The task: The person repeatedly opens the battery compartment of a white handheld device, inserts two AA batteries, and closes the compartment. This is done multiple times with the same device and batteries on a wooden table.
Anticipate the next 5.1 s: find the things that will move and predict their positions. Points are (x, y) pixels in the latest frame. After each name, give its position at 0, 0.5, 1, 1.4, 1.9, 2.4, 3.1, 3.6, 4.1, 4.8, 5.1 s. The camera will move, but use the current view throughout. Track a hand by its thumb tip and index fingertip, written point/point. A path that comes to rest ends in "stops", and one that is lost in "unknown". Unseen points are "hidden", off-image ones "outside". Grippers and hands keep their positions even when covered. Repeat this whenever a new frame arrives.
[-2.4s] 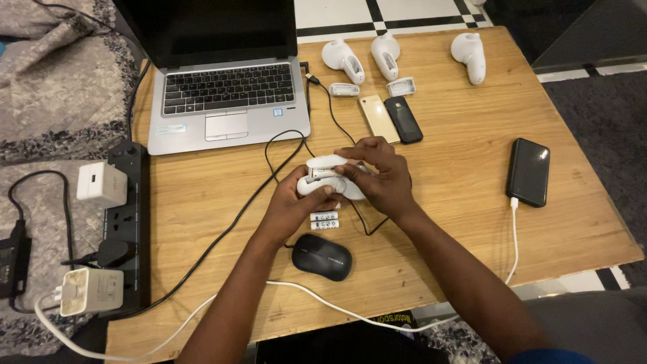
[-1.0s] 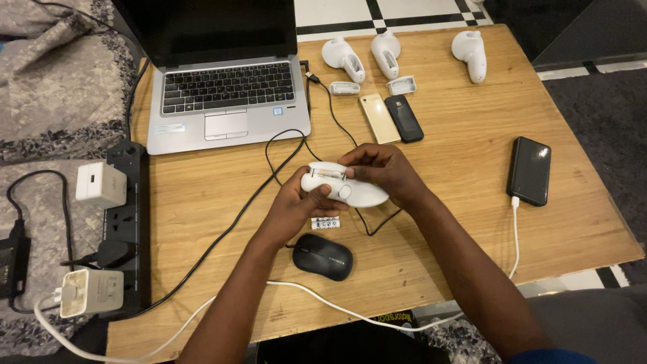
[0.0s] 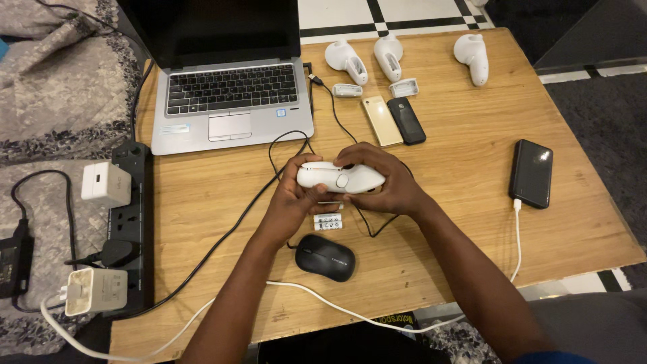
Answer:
white VR controller: (342, 180) (343, 180) (344, 180) (343, 180) (343, 169) (343, 171) (331, 171) (328, 166) (323, 158) (322, 149) (327, 147)
left hand: (325, 183)/(319, 159) (326, 185)/(321, 161) (327, 187)/(322, 163) (327, 184)/(324, 165) (305, 168)/(317, 170) (306, 168)/(319, 172) (322, 194)/(314, 179) (326, 189)/(314, 174) (329, 186)/(313, 166) (318, 174)/(312, 159) (314, 169)/(315, 158)
right hand: (347, 202)/(340, 166) (350, 200)/(341, 167) (350, 200)/(344, 169) (351, 198)/(344, 167) (351, 182)/(352, 139) (355, 171)/(350, 141) (351, 169)/(351, 136) (340, 183)/(338, 152) (332, 203)/(324, 160) (336, 180)/(331, 155) (341, 171)/(334, 153)

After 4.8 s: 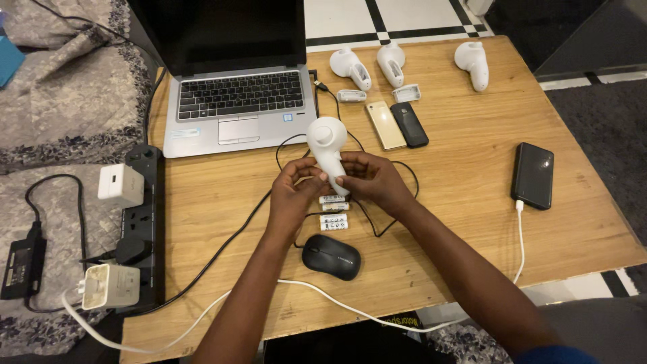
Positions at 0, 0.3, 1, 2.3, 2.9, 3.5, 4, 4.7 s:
white VR controller: (328, 152) (332, 149) (351, 135) (443, 75) (445, 69) stops
white VR controller: (391, 64) (391, 64) (391, 64) (391, 64) (391, 64) (391, 64) (388, 65) (380, 55)
left hand: (323, 176)/(318, 161) (320, 171)/(320, 160) (301, 167)/(311, 157) (404, 55)/(401, 54) (386, 60)/(381, 57) (374, 61)/(373, 60) (364, 61)/(362, 60) (320, 63)/(334, 53)
right hand: (341, 181)/(336, 158) (346, 173)/(339, 156) (366, 155)/(358, 145) (446, 81)/(445, 85) (439, 88)/(451, 80) (444, 83)/(462, 72) (385, 84)/(401, 80) (393, 75)/(400, 60)

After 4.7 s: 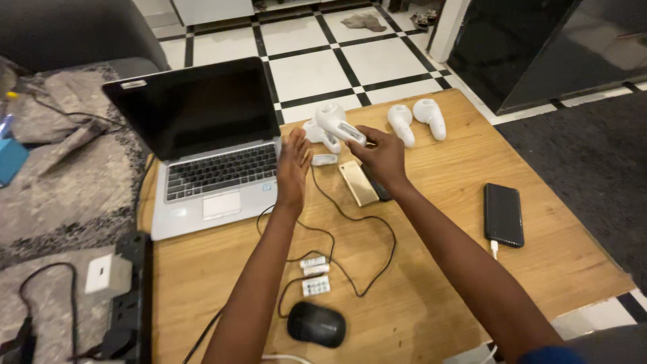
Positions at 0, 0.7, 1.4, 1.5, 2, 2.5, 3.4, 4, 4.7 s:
white VR controller: (339, 124) (267, 222) (274, 236) (273, 238) (273, 238) (270, 238) (271, 239) (270, 239) (260, 241)
left hand: (283, 143)/(298, 128) (239, 228)/(244, 216) (253, 249)/(252, 228) (254, 249)/(252, 228) (254, 247)/(248, 225) (256, 249)/(241, 220) (253, 245)/(245, 223) (248, 241)/(235, 220) (238, 246)/(226, 223)
right hand: (349, 142)/(354, 128) (299, 238)/(291, 215) (305, 247)/(295, 229) (305, 249)/(295, 231) (305, 247)/(295, 230) (304, 246)/(296, 227) (303, 243)/(298, 223) (318, 214)/(315, 203) (342, 198)/(339, 191)

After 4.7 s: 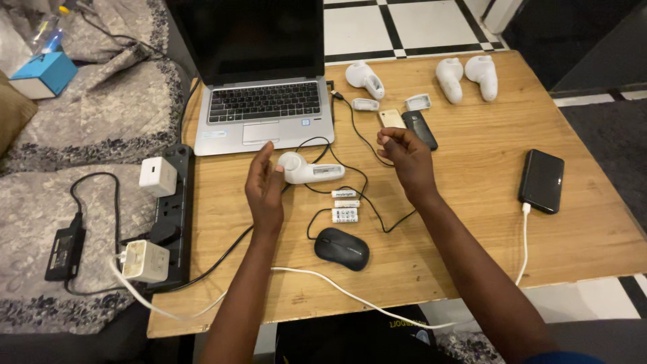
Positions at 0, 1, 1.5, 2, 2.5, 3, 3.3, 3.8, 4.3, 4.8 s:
white battery holder: (419, 102) (419, 108) (419, 104) (420, 98) (357, 152) (338, 176) (336, 175) stops
white AA battery: (347, 203) (347, 203) (347, 203) (347, 203) (347, 203) (347, 203) (347, 203) (347, 203) (348, 205) (352, 191)
left hand: (279, 167)/(270, 144) (389, 91)/(390, 88) (388, 91)/(389, 90) (373, 94)/(378, 89) (338, 166)/(335, 142) (325, 189)/(326, 165) (323, 186)/(324, 164) stops
right hand: (386, 140)/(383, 133) (430, 116)/(436, 95) (425, 116)/(426, 95) (427, 112)/(430, 90) (373, 163)/(368, 138) (352, 187)/(346, 162) (349, 185)/(349, 155) (352, 206)/(350, 196) (353, 213)/(350, 197) (357, 195)/(353, 184)

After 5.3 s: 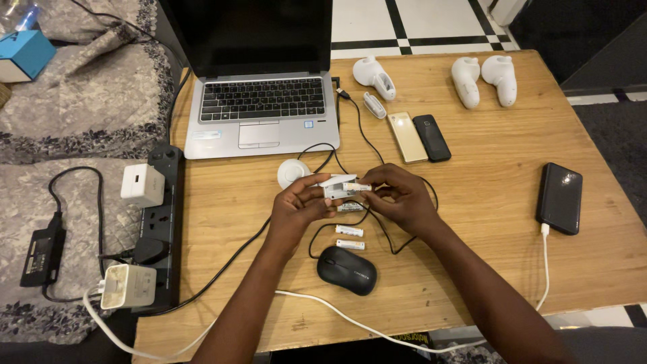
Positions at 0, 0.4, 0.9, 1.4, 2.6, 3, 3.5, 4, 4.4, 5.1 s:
white battery holder: (339, 187) (337, 186) (341, 189) (344, 191) (343, 193) (342, 193) (340, 192) (342, 194) (344, 195) (350, 197)
white AA battery: (357, 187) (360, 187) (356, 186) (349, 192) (350, 195) (347, 197) (344, 195) (345, 198) (346, 197) (350, 195)
left hand: (330, 201)/(329, 176) (330, 202)/(324, 179) (337, 207)/(329, 184) (338, 208)/(333, 187) (339, 207)/(332, 187) (338, 206)/(333, 189) (336, 202)/(330, 190) (337, 204)/(335, 191) (339, 204)/(335, 191) (331, 196)/(341, 187)

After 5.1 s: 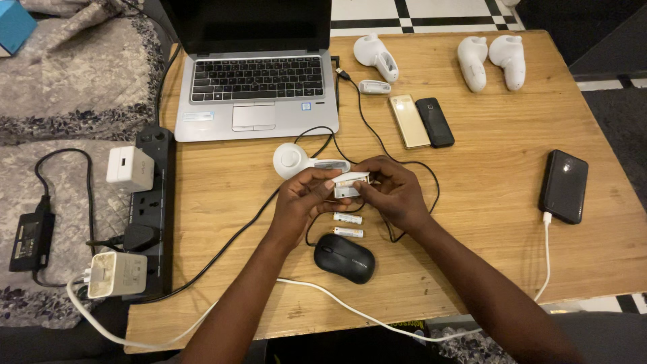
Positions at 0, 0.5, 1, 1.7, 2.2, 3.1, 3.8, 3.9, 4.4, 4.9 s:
white battery holder: (350, 185) (339, 178) (333, 175) (333, 176) (333, 174) (338, 174) (330, 174) (330, 173) (331, 177) (334, 181)
white AA battery: (349, 183) (339, 176) (333, 173) (332, 174) (331, 172) (335, 174) (326, 175) (326, 174) (327, 178) (331, 181)
white AA battery: (348, 217) (348, 217) (346, 219) (357, 208) (358, 182) (351, 187) (344, 180) stops
left hand: (329, 184)/(340, 174) (316, 176)/(326, 168) (310, 174)/(320, 166) (315, 177)/(318, 169) (320, 180)/(314, 172) (335, 194)/(331, 170) (335, 191)/(324, 154) (335, 190)/(327, 158) (335, 192)/(330, 159) (341, 195)/(338, 163)
right hand: (358, 186)/(356, 171) (365, 179)/(358, 176) (345, 230)/(344, 213) (353, 218)/(342, 197) (368, 183)/(368, 171) (363, 186)/(361, 172) (353, 197)/(350, 180) (351, 201)/(350, 183) (348, 205)/(346, 183) (346, 206)/(346, 185)

